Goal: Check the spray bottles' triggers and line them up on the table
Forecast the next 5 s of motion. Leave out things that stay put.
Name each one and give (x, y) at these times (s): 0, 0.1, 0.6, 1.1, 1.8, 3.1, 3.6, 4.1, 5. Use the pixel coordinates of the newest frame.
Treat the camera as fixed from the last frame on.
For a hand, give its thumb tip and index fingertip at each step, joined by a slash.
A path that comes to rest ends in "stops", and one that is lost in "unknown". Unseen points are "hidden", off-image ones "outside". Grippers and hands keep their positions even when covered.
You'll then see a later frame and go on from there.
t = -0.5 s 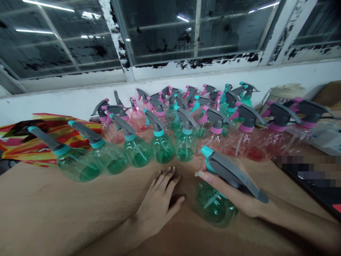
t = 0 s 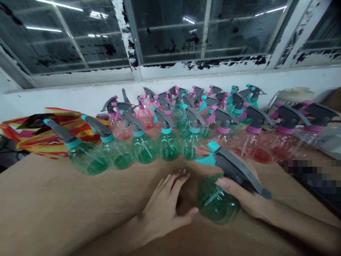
green spray bottle with grey and teal trigger head: (223, 187) (215, 188) (113, 209) (48, 182) (60, 162) (55, 158) stops
green spray bottle with grey and teal trigger head: (83, 152) (83, 152) (83, 152) (83, 152) (83, 167) (224, 190) (219, 176) stops
left hand: (192, 209)/(190, 176) (196, 218)/(189, 177) (122, 237)/(113, 201) (48, 197)/(39, 182) (56, 177)/(42, 160) (226, 234)/(208, 174) (195, 207)/(191, 173) (194, 202)/(193, 173) (193, 201)/(193, 173)
right hand: (210, 180)/(206, 166) (202, 184)/(198, 168) (64, 243)/(75, 190) (60, 170)/(85, 147) (60, 172)/(78, 155) (211, 176)/(205, 157) (204, 159)/(200, 153) (204, 160)/(203, 159) (204, 161)/(198, 154)

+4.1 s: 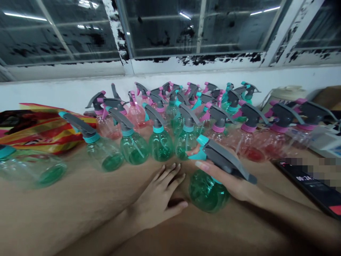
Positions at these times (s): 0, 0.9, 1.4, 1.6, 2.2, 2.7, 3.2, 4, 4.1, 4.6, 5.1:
right hand: (196, 163)/(195, 162) (196, 164)/(190, 156) (196, 168)/(191, 158) (197, 167)/(189, 152) (198, 164)/(190, 153) (199, 163)/(201, 167) (197, 165)/(192, 159) (196, 164)/(192, 157) (197, 165)/(194, 161) (198, 165)/(190, 154) (198, 164)/(198, 167)

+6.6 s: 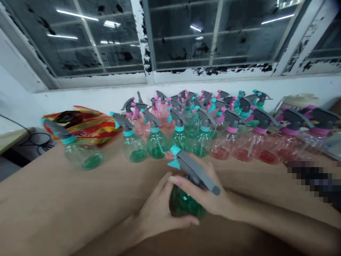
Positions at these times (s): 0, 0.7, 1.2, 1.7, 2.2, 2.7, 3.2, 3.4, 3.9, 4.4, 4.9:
green spray bottle with grey and teal trigger head: (189, 186) (102, 164) (106, 150) (106, 144) stops
green spray bottle with grey and teal trigger head: (133, 142) (133, 142) (133, 146) (137, 165) (185, 195) (239, 193) (231, 174) (229, 168) stops
left hand: (198, 225)/(186, 179) (105, 174)/(95, 160) (108, 158)/(98, 145) (116, 180)/(110, 162) (192, 239)/(182, 183) (253, 245)/(230, 180) (213, 208)/(204, 165) (209, 196)/(201, 167) (203, 187)/(203, 167) stops
right hand: (172, 179)/(171, 162) (127, 154)/(137, 142) (120, 146)/(135, 138) (122, 171)/(144, 159) (179, 210)/(180, 175) (235, 178)/(224, 164) unknown

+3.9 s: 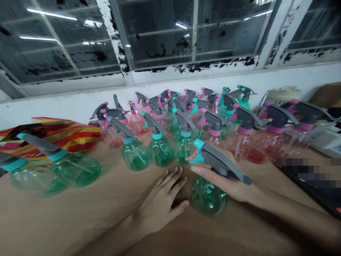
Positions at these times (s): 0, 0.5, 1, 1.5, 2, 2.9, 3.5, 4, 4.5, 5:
right hand: (194, 169)/(197, 166) (198, 169)/(192, 161) (198, 170)/(200, 174) (197, 168)/(196, 169) (198, 170)/(195, 164) (198, 168)/(196, 168) (199, 166)/(204, 175) (199, 167)/(203, 173) (200, 166)/(200, 170) (199, 169)/(198, 169)

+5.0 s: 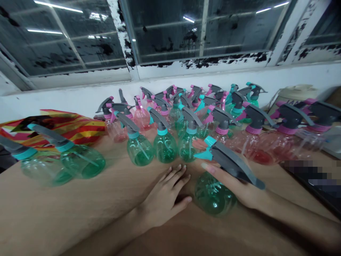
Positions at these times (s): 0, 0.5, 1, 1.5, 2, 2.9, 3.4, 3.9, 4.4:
green spray bottle with grey and teal trigger head: (218, 181) (218, 181) (220, 183) (203, 186) (188, 189) (109, 155) (108, 152) stops
green spray bottle with grey and teal trigger head: (138, 144) (138, 144) (138, 144) (138, 144) (138, 144) (138, 144) (138, 144) (138, 148) (142, 165)
right hand: (205, 166)/(204, 167) (203, 166)/(197, 157) (205, 166)/(203, 167) unknown

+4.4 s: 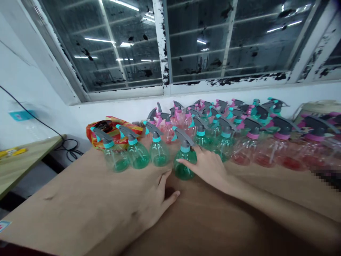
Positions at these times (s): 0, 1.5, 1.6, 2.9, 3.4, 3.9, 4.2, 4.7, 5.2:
green spray bottle with grey and teal trigger head: (185, 157) (260, 171) (262, 170) (260, 169) (263, 169) (263, 170) (262, 171) (263, 170) (265, 172)
left hand: (177, 190)/(172, 171) (222, 190)/(217, 169) (221, 189)/(218, 170) (217, 184)/(216, 170) stops
right hand: (180, 159)/(191, 147) (250, 154)/(240, 149) (251, 154)/(244, 151) (248, 155)/(236, 146) (254, 152)/(248, 157) (253, 154)/(243, 151) (250, 155)/(254, 162) (250, 155)/(242, 151) (254, 155)/(249, 160)

